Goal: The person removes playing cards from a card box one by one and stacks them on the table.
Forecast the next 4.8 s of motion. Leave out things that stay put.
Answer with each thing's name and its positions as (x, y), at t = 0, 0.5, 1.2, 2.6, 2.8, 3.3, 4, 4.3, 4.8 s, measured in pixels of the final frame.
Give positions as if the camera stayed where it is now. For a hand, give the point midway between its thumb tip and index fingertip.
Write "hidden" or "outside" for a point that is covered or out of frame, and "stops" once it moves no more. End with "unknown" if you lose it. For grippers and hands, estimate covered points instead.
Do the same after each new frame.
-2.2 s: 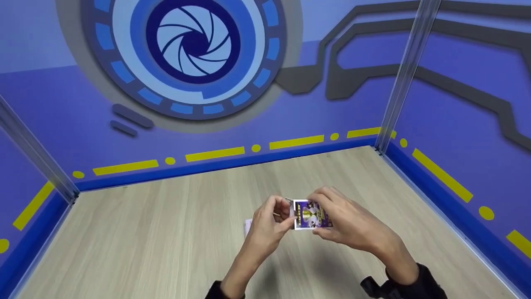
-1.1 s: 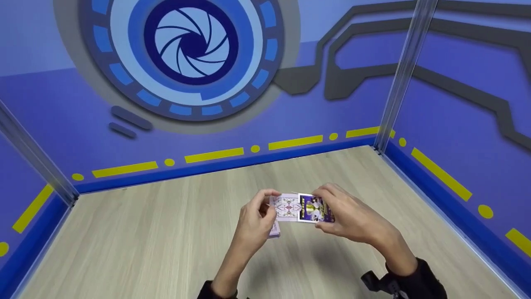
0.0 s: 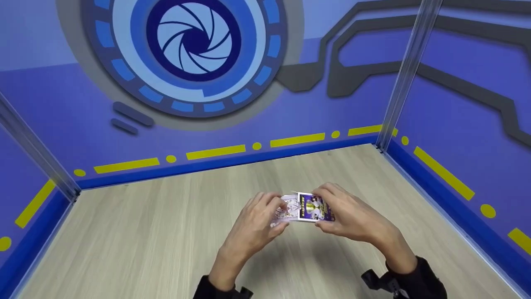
purple card box: (316, 208) (319, 199) (323, 194) (322, 198) (322, 197) (322, 197) (316, 205) (315, 206) (310, 211)
patterned playing card: (283, 208) (269, 201) (263, 202) (272, 224) (272, 223) (267, 225) stops
left hand: (289, 220) (271, 213) (260, 211) (265, 230) (266, 231) (267, 220) (293, 209) (292, 209) (292, 214)
right hand: (316, 212) (321, 202) (325, 199) (324, 201) (323, 201) (323, 201) (317, 209) (315, 211) (312, 215)

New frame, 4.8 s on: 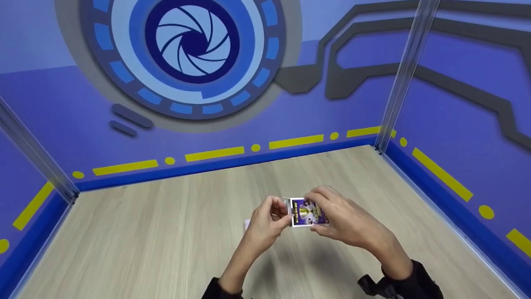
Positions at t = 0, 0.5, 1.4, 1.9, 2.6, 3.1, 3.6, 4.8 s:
purple card box: (309, 212) (309, 212) (311, 209) (311, 210) (315, 204) (320, 199) (324, 196) (329, 197)
patterned playing card: hidden (287, 211) (281, 211) (281, 210) (265, 200) (260, 201) (262, 212) (268, 224)
left hand: (291, 215) (288, 213) (285, 221) (285, 223) (266, 213) (262, 213) (264, 221) (267, 233)
right hand: (310, 216) (310, 216) (311, 213) (311, 213) (316, 206) (321, 202) (325, 200) (330, 201)

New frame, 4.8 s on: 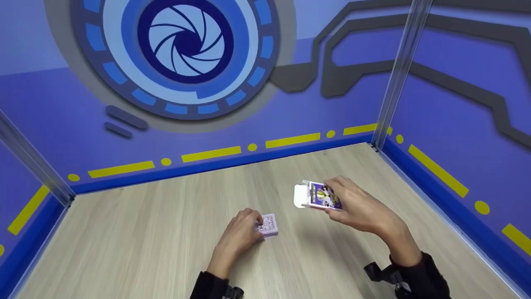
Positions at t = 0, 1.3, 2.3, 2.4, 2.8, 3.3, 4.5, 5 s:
purple card box: (325, 196) (326, 205) (314, 217) (314, 217) (315, 216) (321, 209) (319, 209) (324, 202)
patterned playing card: (265, 223) (251, 228) stops
patterned playing card: hidden hidden hidden hidden (288, 218) (286, 215) (281, 213) (267, 205)
left hand: (265, 233) (298, 215) (299, 220) (298, 221) (297, 217) (284, 205) (288, 223) (274, 215)
right hand: (326, 200) (328, 208) (317, 220) (317, 221) (317, 220) (321, 213) (320, 213) (325, 207)

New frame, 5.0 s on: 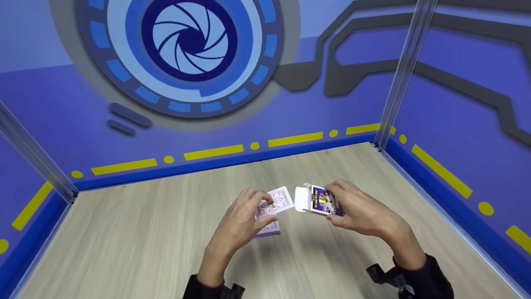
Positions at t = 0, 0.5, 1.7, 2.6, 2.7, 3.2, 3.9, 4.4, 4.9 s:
purple card box: (327, 201) (328, 199) (327, 201) (327, 200) (326, 200) (317, 206) (309, 213) (311, 210) (315, 205)
patterned playing card: (275, 202) (262, 203) (266, 222) (261, 225) stops
left hand: (277, 214) (266, 213) (263, 232) (267, 213) (270, 208) (292, 209) (292, 215) (286, 209) (279, 204)
right hand: (328, 206) (329, 204) (328, 206) (327, 206) (327, 205) (318, 210) (310, 217) (311, 214) (314, 210)

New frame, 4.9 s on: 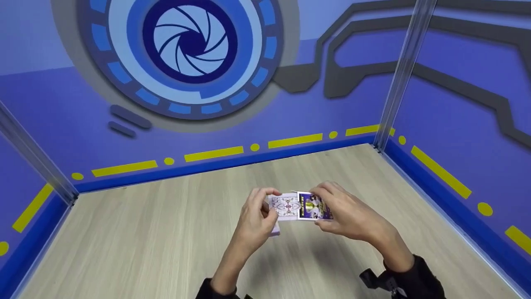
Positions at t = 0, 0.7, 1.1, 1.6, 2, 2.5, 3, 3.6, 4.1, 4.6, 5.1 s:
patterned playing card: (284, 207) (283, 207) (283, 206) (262, 201) (260, 208) (265, 215) (269, 221) (269, 223) (257, 227) stops
left hand: (279, 205) (287, 221) (282, 219) (263, 214) (263, 217) (264, 224) (264, 229) (265, 234) (265, 216) (284, 205) (295, 209)
right hand: (315, 211) (314, 212) (317, 209) (322, 202) (322, 203) (321, 205) (321, 206) (321, 206) (321, 206) (318, 208) (315, 213)

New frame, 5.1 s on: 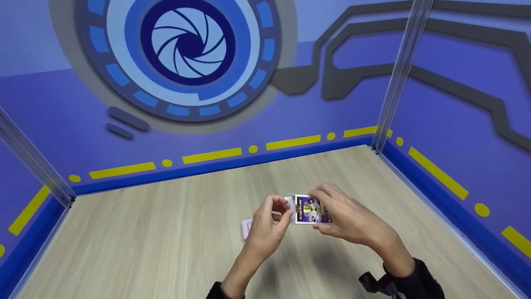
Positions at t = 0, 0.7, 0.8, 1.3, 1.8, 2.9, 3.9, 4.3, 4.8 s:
patterned playing card: hidden (289, 212) (288, 210) (283, 210) (281, 213) (259, 195) (259, 206) (261, 214) (262, 221)
left hand: (293, 210) (291, 215) (290, 213) (282, 209) (289, 224) (259, 208) (259, 216) (260, 223) (259, 229)
right hand: (313, 214) (310, 217) (311, 217) (312, 214) (311, 216) (319, 205) stops

